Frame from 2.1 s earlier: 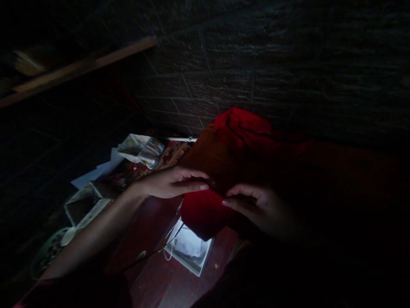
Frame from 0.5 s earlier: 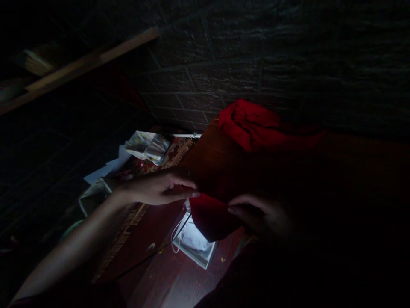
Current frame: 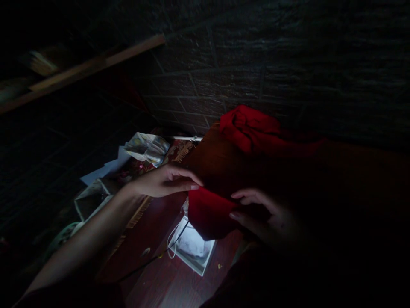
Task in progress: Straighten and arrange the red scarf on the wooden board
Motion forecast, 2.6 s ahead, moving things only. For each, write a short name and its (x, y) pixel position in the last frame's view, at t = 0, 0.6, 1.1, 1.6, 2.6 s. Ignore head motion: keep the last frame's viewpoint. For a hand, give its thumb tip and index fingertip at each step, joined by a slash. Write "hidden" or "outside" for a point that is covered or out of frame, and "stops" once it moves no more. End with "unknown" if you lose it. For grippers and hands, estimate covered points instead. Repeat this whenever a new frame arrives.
long red scarf: (213, 213) (197, 183) (202, 183) (201, 184) (201, 188)
left hand: (195, 188)/(203, 189) (189, 167)/(187, 172) (194, 168)/(195, 170) (193, 169)/(197, 171) (195, 173)/(197, 175)
right hand: (234, 212)/(229, 200) (203, 174)/(202, 165) (215, 175)/(214, 176) (213, 172)/(211, 176) (211, 175)/(213, 181)

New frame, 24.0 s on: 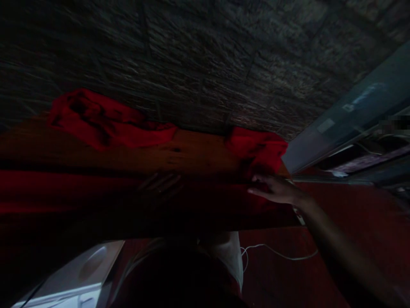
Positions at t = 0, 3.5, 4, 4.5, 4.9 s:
long red scarf: (186, 204) (220, 187) (211, 176) (217, 185) (220, 185)
right hand: (248, 192)/(249, 185) (257, 141)/(255, 145) (275, 149)/(273, 155) (275, 156)/(272, 160) (284, 159)/(279, 157)

